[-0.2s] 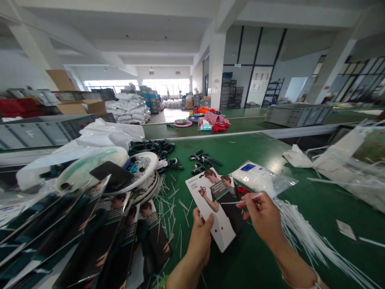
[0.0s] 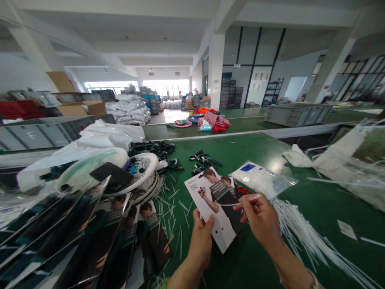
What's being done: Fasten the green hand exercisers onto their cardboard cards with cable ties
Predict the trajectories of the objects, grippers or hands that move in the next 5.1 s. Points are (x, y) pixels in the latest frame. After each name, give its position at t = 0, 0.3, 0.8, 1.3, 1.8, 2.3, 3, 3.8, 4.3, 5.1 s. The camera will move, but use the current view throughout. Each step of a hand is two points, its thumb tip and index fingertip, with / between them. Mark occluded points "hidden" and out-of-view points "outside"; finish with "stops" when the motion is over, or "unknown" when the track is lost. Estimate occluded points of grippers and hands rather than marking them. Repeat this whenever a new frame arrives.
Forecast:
printed cardboard backing card: (214, 207) (217, 206) (214, 212) (218, 213) (225, 215) (212, 217) (196, 220) (200, 220) (217, 218) (219, 209)
white cable tie: (237, 204) (236, 205) (232, 211) (227, 214) (247, 188) (229, 196) (205, 207) (210, 205) (197, 222) hidden
right hand: (242, 198)/(247, 203) (236, 199)/(240, 205) (229, 210)/(232, 214) (232, 216)/(230, 219) (247, 198)/(244, 203) (219, 199)/(213, 198) (215, 221)/(205, 212) (213, 218)/(205, 212) (221, 213)/(215, 203) (234, 201)/(229, 190)

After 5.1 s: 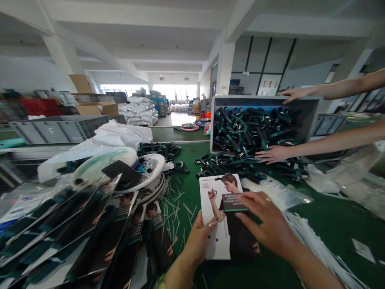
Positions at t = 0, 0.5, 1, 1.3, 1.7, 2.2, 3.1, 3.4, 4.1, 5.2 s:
printed cardboard backing card: (226, 215) (222, 216) (214, 211) (215, 211) (217, 213) (218, 217) (220, 210) (220, 209) (226, 218) (230, 207)
white cable tie: hidden hidden hidden hidden hidden (256, 202) (242, 217) (240, 218) (236, 237) (238, 224)
left hand: (218, 220)/(213, 203) (215, 214)/(208, 202) (209, 217)/(210, 206) (213, 208)/(215, 210) (203, 215)/(199, 205) (206, 218)/(197, 219) (215, 223)/(205, 211) (216, 220)/(209, 211) (226, 239)/(220, 222) (233, 220)/(231, 227)
right hand: (241, 208)/(236, 196) (239, 193)/(236, 188) (237, 218)/(231, 212) (230, 227)/(224, 217) (261, 216)/(258, 215) (263, 209)/(261, 210) (242, 215)/(245, 218) (239, 216)/(241, 220) (242, 242)/(236, 227) (246, 230)/(240, 217)

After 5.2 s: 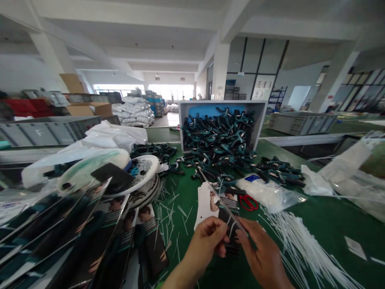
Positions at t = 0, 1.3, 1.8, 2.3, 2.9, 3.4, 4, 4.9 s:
printed cardboard backing card: (224, 209) (207, 214) (210, 213) (212, 212) (214, 213) (219, 217) (218, 224) (223, 222)
white cable tie: (232, 227) (213, 230) (203, 228) (196, 227) (195, 226) (199, 224) (196, 222) hidden
green hand exerciser: (230, 189) (230, 189) (230, 189) (222, 188) (225, 185) (222, 197) (216, 218) (222, 217)
left hand: (227, 223)/(225, 230) (216, 231)/(213, 234) (199, 221)/(198, 214) (203, 233)/(198, 209) (202, 235)/(205, 228) (208, 238)/(209, 223) (206, 255)/(202, 210) (221, 205)/(224, 207)
right hand: (240, 232)/(234, 219) (231, 243)/(216, 233) (215, 250)/(207, 234) (229, 193)/(227, 188) (229, 193)/(226, 186) unknown

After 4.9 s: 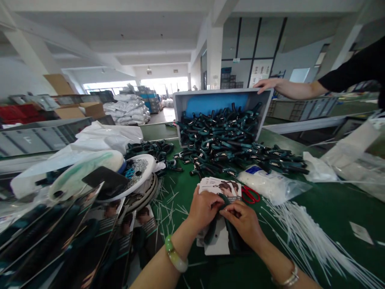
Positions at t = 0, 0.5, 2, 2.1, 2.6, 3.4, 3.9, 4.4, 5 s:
white cable tie: hidden hidden hidden hidden hidden hidden (202, 238) (214, 232) (214, 233)
left hand: (222, 203)/(225, 204) (220, 208)/(227, 209) (225, 208)/(227, 209) (224, 206)/(227, 207) (224, 217)/(226, 208) (222, 211)/(221, 207) (197, 227)/(190, 219) (209, 232)/(215, 230) (210, 233)/(216, 232)
right hand: (222, 211)/(225, 217) (222, 210)/(226, 218) (224, 211)/(226, 214) (225, 210)/(224, 210) (222, 208)/(219, 210) (227, 226)/(228, 233) (225, 237)/(222, 240) (218, 230)/(217, 216) (216, 233)/(212, 220)

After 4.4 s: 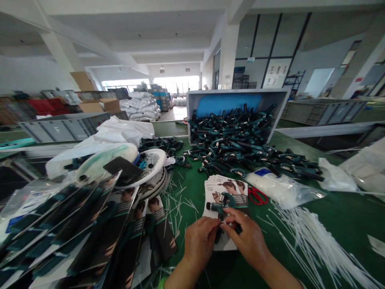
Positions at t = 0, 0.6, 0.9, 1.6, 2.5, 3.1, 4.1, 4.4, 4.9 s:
white cable tie: (220, 226) (221, 227) (221, 232) (225, 229) (234, 218) (225, 223) hidden hidden hidden
green hand exerciser: (226, 210) (226, 210) (226, 210) (228, 209) (233, 208) (228, 207) (231, 208) stops
red-handled scissors: (256, 196) (256, 196) (256, 196) (256, 196) (256, 196) (256, 196) (258, 199) (257, 218) (252, 209)
left hand: (215, 224)/(221, 223) (217, 226)/(223, 226) (222, 230)/(229, 231) (226, 229)/(228, 231) (237, 237)/(232, 213) (224, 221)/(223, 208) (225, 220)/(224, 208) (230, 213)/(230, 215) (227, 211)/(227, 215)
right hand: (225, 224)/(224, 211) (222, 227)/(219, 215) (222, 235)/(219, 217) (229, 228)/(228, 232) (241, 217)/(235, 218) (234, 228)/(233, 234) (259, 203)/(257, 200) (261, 222)/(251, 207) (262, 215)/(247, 208)

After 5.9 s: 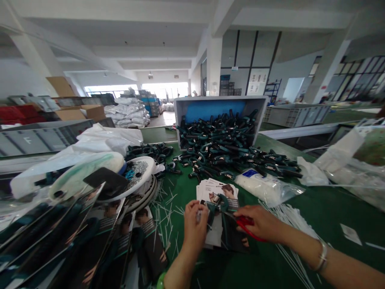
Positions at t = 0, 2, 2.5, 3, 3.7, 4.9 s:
printed cardboard backing card: (221, 217) hidden (66, 206) stops
green hand exerciser: (219, 212) hidden (54, 207) stops
red-handled scissors: (244, 223) (243, 205) (247, 204) stops
printed cardboard backing card: hidden (215, 209) (215, 209) (215, 209) (214, 219) (205, 210)
white cable tie: hidden hidden hidden (273, 216) (287, 195) (224, 213)
right hand: (242, 228)/(234, 222) (245, 200)/(245, 202) (242, 180)/(236, 175) (275, 235)/(272, 233) (284, 196)/(282, 200) (238, 213)/(238, 212)

